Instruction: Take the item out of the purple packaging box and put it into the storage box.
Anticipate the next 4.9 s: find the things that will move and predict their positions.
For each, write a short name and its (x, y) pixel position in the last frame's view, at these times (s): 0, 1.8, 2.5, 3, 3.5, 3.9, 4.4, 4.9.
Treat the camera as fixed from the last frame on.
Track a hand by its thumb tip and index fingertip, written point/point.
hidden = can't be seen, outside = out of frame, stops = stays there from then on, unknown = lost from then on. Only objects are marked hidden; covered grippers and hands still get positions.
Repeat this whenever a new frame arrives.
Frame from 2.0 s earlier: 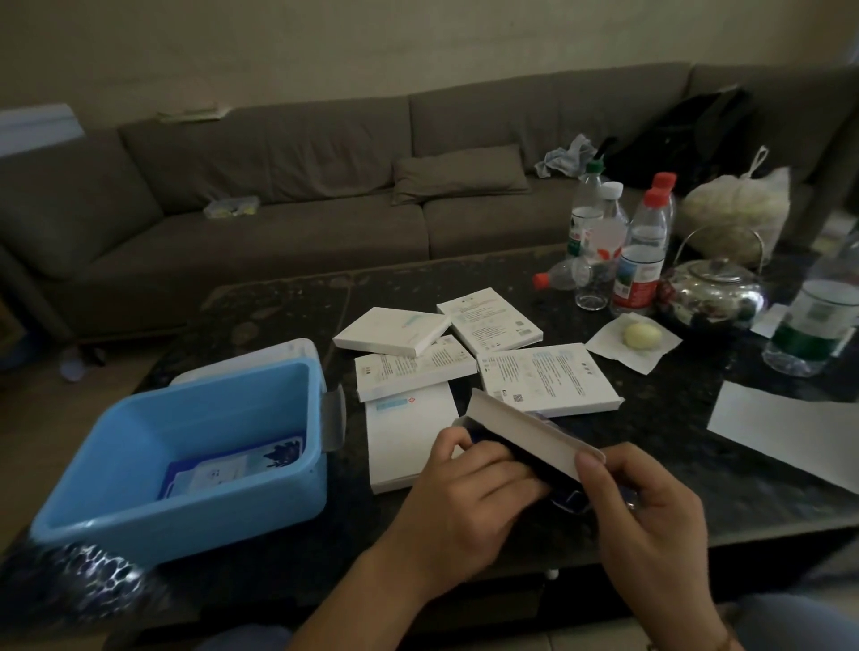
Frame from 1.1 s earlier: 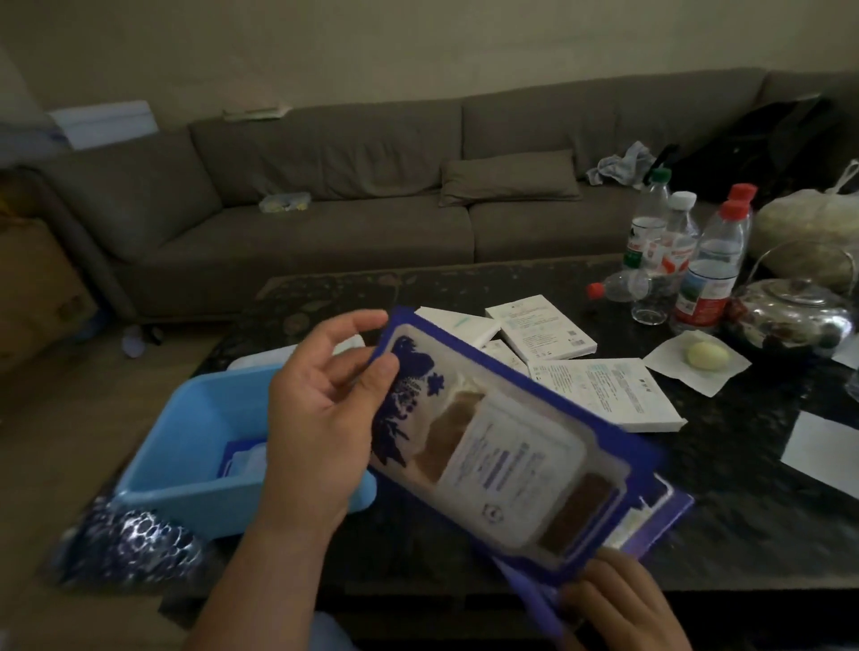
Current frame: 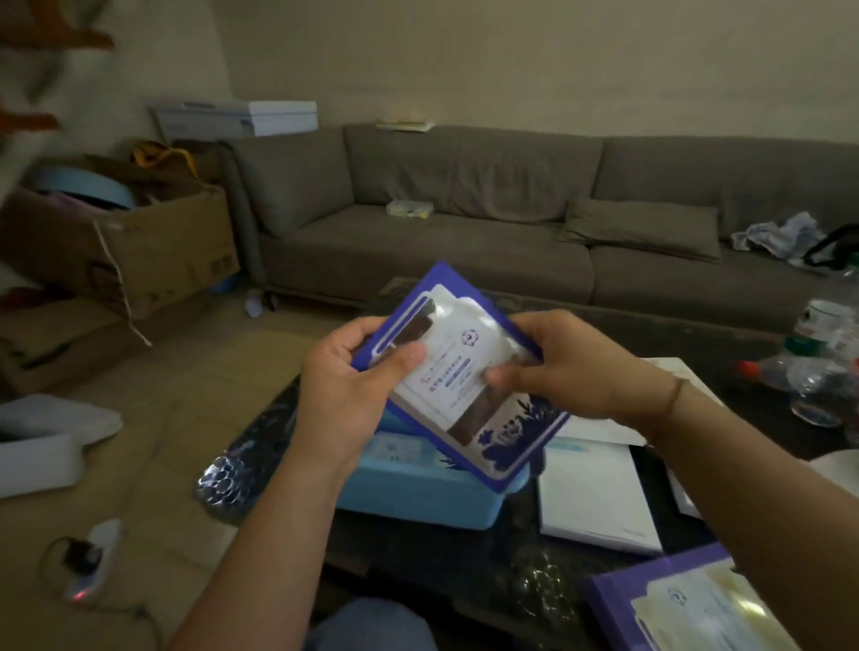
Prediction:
purple packaging box: (691, 611) (691, 611) (801, 627) outside outside outside outside (817, 583)
purple-edged mask sachet: (459, 376) (410, 450) stops

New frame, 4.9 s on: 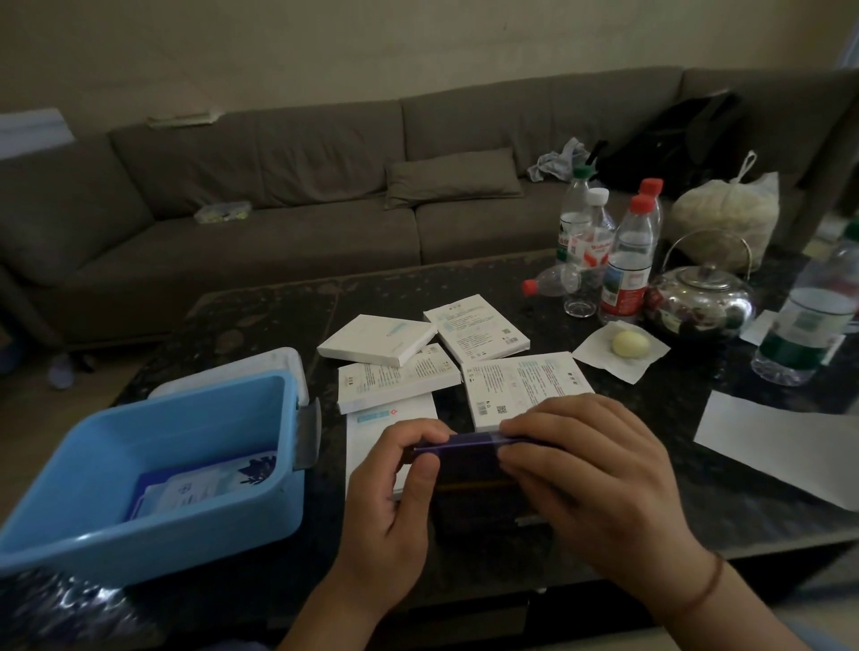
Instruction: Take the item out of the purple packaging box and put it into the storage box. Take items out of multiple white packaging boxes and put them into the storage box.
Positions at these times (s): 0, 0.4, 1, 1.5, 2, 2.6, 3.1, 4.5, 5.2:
purple packaging box: (476, 481) (475, 483) (487, 478) (484, 470) (484, 469) (478, 468) (484, 456) (628, 468) (628, 468)
white packaging box: (383, 430) (383, 430) (383, 430) (383, 430) (383, 430) (383, 430) (383, 430) (413, 494) (437, 475)
left hand: (437, 440)/(459, 422) (449, 444)/(461, 427) (454, 434)/(467, 420) (445, 426)/(459, 408) (460, 428)/(459, 412) (477, 426)/(461, 414) (506, 456)/(464, 418) (481, 555)/(455, 515) (420, 492)/(431, 448)
right hand: (505, 452)/(502, 443) (507, 433)/(500, 439) (491, 387)/(496, 413) (488, 382)/(482, 389) (481, 388)/(472, 388) (499, 428)/(498, 426) (507, 464)/(498, 411) (433, 468)/(445, 443) (445, 446)/(447, 416)

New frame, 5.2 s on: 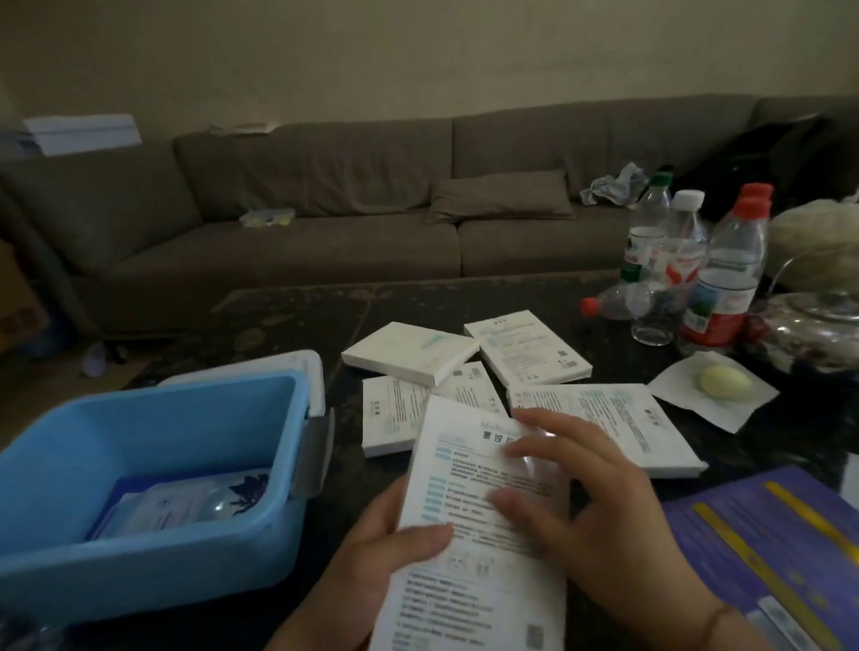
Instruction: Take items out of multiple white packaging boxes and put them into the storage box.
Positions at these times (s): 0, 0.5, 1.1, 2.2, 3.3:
white packaging box: (481, 534) (457, 553) (465, 566) (473, 583) (486, 594)
left hand: (459, 561)/(477, 495) (448, 589)/(470, 499) (445, 562)/(478, 513) (460, 557)/(457, 467) (461, 540)/(470, 446)
right hand: (496, 494)/(500, 451) (492, 500)/(483, 483) (511, 495)/(503, 497) (515, 500)/(505, 500) (578, 412)/(550, 444)

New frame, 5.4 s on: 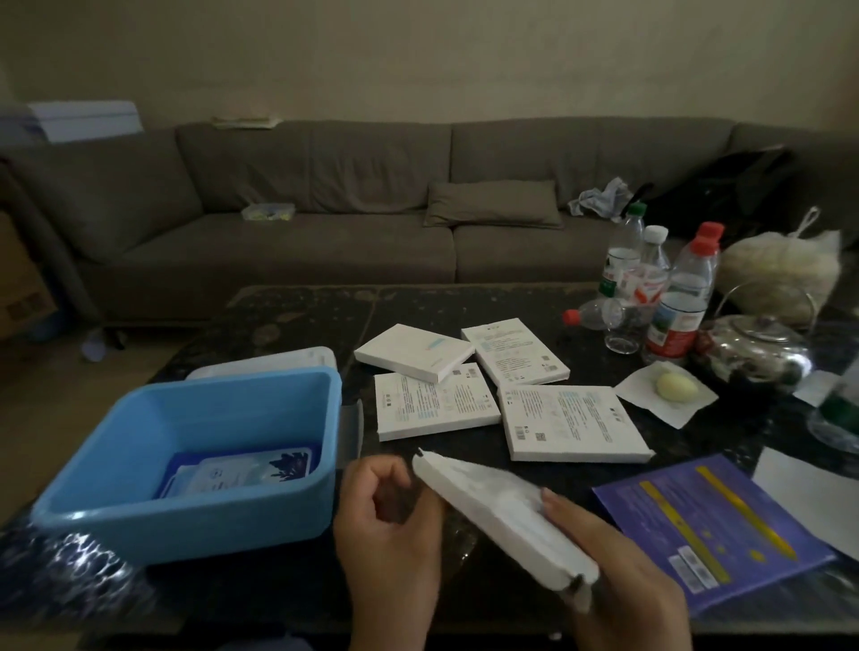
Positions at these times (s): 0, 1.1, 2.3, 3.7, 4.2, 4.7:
white packaging box: (507, 517) (486, 538) (370, 572) (370, 572) (482, 550) (519, 480)
white mask sachet: hidden hidden (254, 455) (224, 475) stops
left hand: (439, 468)/(426, 487) (433, 565)/(451, 567) (156, 442)/(151, 431) (321, 581)/(339, 582) (343, 557)/(376, 553) (495, 497)/(503, 487)
right hand: (527, 562)/(523, 503) (506, 581)/(482, 546) (282, 433)/(272, 395) (409, 616)/(400, 587) (419, 639)/(420, 622) (537, 473)/(524, 503)

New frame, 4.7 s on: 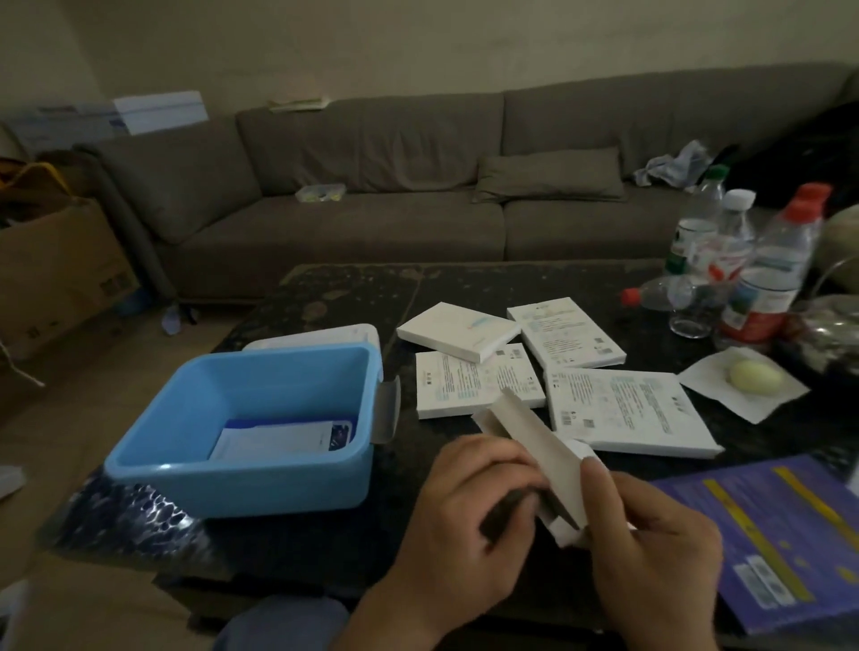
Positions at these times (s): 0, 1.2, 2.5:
white packaging box: (557, 470) (563, 494) (426, 512)
white mask sachet: hidden (482, 504) (298, 378)
left hand: (533, 485)/(542, 475) (444, 519)/(451, 525) (107, 392)/(83, 387)
right hand: (582, 463)/(565, 494) (580, 488)/(556, 512) (284, 348)/(295, 322)

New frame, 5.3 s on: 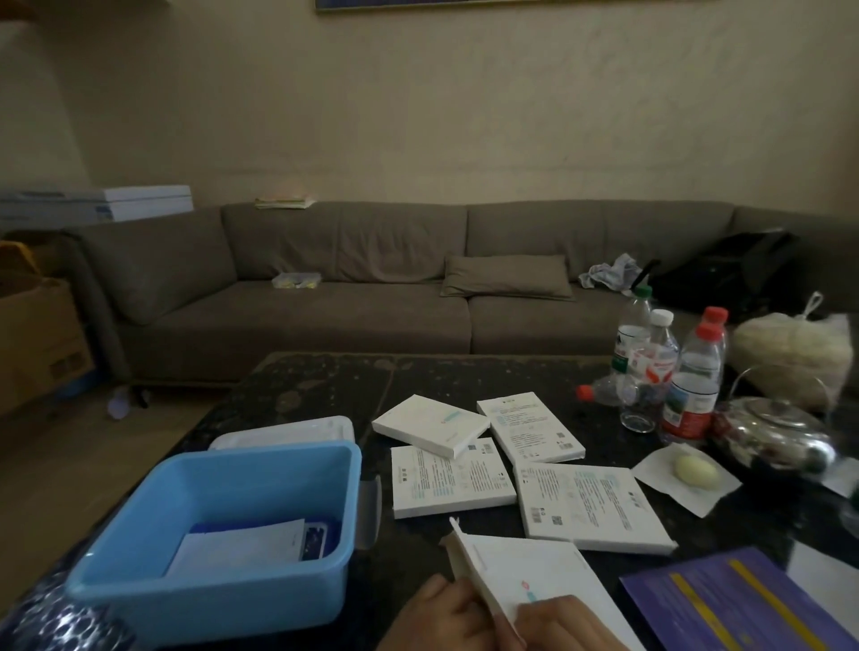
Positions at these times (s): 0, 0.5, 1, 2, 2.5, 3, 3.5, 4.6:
white packaging box: hidden hidden (552, 594) (552, 594) (552, 594) (552, 594) (585, 608) (592, 578)
white mask sachet: hidden hidden hidden (215, 543) (220, 549) (239, 547) stops

